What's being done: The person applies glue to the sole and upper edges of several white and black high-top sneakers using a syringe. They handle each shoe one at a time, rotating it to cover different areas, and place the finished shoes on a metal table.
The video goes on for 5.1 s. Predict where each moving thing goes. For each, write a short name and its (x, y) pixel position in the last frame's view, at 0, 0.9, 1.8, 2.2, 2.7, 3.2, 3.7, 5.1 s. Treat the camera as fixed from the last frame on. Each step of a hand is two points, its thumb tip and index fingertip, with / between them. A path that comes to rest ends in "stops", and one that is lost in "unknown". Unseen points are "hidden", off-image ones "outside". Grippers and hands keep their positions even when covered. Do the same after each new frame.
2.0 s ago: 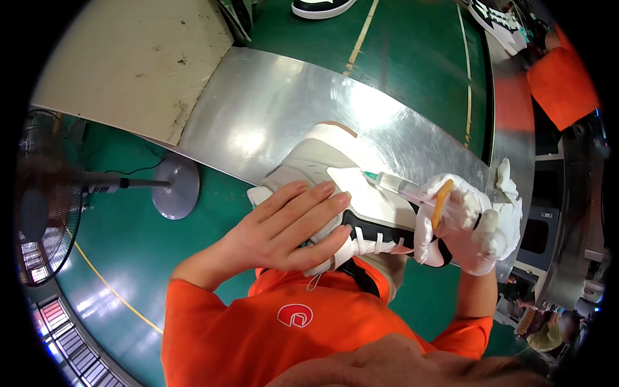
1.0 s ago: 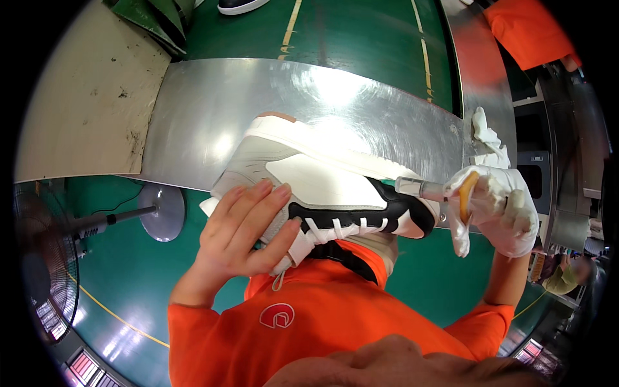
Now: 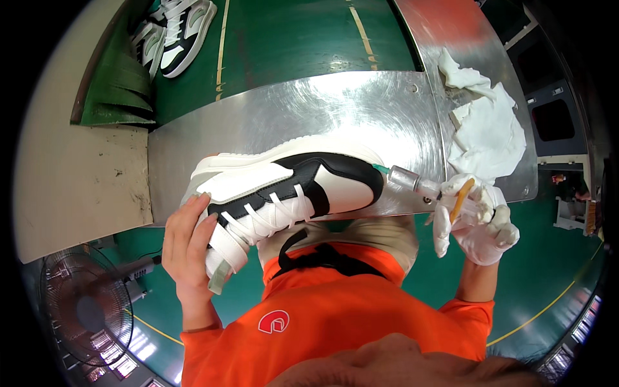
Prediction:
white and black high-top sneaker: (280, 198) (290, 174) (279, 187) (239, 151) (256, 148) (256, 149) (261, 149) (232, 170)
glue syringe with green tip: (422, 185) (396, 158) (353, 218) (278, 137) (280, 113) (301, 114) (320, 147) (362, 180)
left hand: (229, 233)/(212, 215) (267, 247)/(229, 186) (352, 116)/(330, 104) (144, 67)/(172, 46) (174, 83)/(196, 79) (171, 82)/(195, 79) (171, 82)/(195, 78) (165, 145)/(181, 149)
right hand: (497, 236)/(471, 213) (413, 215)/(393, 159) (339, 298)/(348, 231) (344, 260)/(293, 140) (330, 179)/(311, 114) (368, 174)/(361, 151) (403, 205)/(374, 167) (393, 231)/(365, 187)

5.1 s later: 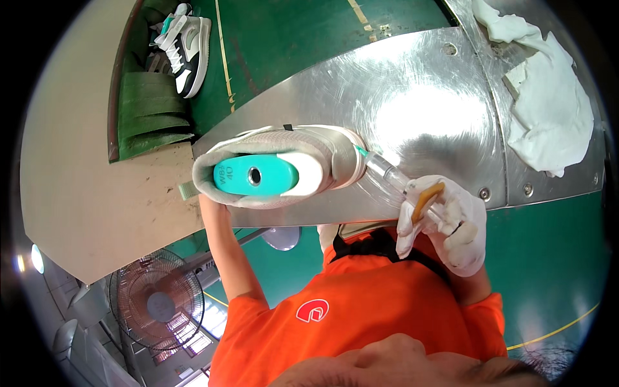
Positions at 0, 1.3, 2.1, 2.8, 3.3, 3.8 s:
white and black high-top sneaker: (279, 166) (309, 201) (288, 201) (210, 43) (211, 24) (211, 24)
glue syringe with green tip: (399, 180) (361, 244) (446, 210) (501, 148) (523, 113) (311, 37)
left hand: (205, 157)/(224, 155) (316, 292)/(335, 273) (280, 201)/(262, 162) (213, 23)/(194, 27) (224, 96)/(219, 88) (240, 106)/(242, 99)
right hand: (435, 241)/(402, 188) (350, 309)/(355, 253) (405, 261)/(442, 211) (461, 166)/(500, 143) (490, 119)/(524, 96) (301, 79)/(307, 23)

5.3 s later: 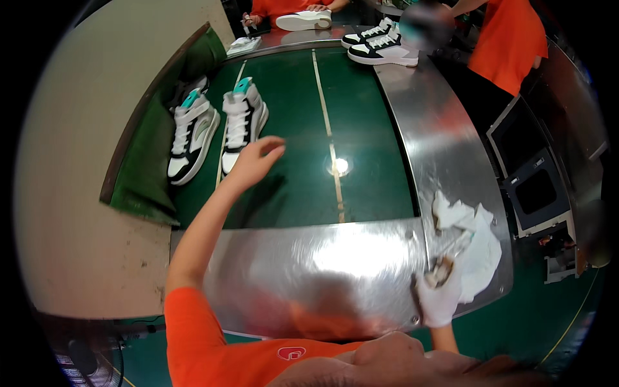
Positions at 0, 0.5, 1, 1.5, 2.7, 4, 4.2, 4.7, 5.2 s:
white and black high-top sneaker: (383, 52) (378, 54) (378, 93) (294, 353) (284, 336) (289, 337) (287, 336) (292, 340) (308, 346)
glue syringe with green tip: (441, 269) (436, 262) (432, 256) (439, 251) (339, 326) (322, 338) (329, 341) (379, 345) (413, 329)
left hand: (281, 150)/(281, 144) (347, 45)/(347, 55) (321, 96)/(327, 103) (277, 330)/(288, 315) (272, 367)/(272, 373) (275, 372)/(275, 375) (275, 370)/(274, 376) (278, 370)/(280, 372) (276, 362)/(276, 370)
right hand: (421, 276)/(443, 258) (419, 269)/(441, 248) (408, 276)/(426, 259) (420, 260)/(440, 243) (406, 367)/(362, 318) (374, 367)/(338, 331) (382, 373)/(348, 335) (442, 364)/(408, 347) (472, 350)/(440, 336)

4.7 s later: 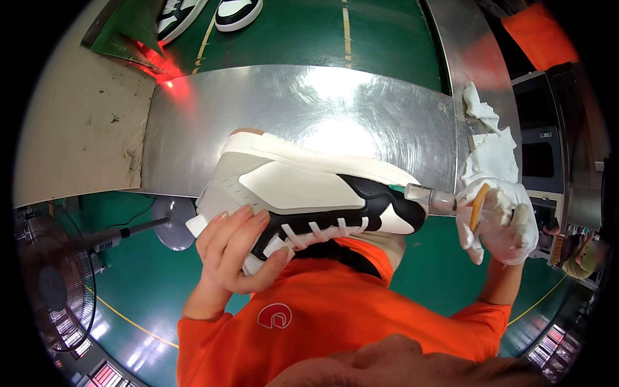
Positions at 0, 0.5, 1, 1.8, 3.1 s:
white and black high-top sneaker: (305, 198) (320, 195) (336, 173) (363, 165) (277, 126)
glue syringe with green tip: (440, 199) (457, 202) (446, 195) (414, 183) (329, 76)
left hand: (278, 247)/(284, 248) (277, 235)/(282, 240) (276, 210)/(284, 181) (342, 257)/(304, 154) (196, 35)/(226, 33)
right hand: (526, 224)/(471, 208) (516, 243)/(482, 219) (488, 240)/(465, 217) (407, 248)/(407, 190) (383, 144)/(342, 81)

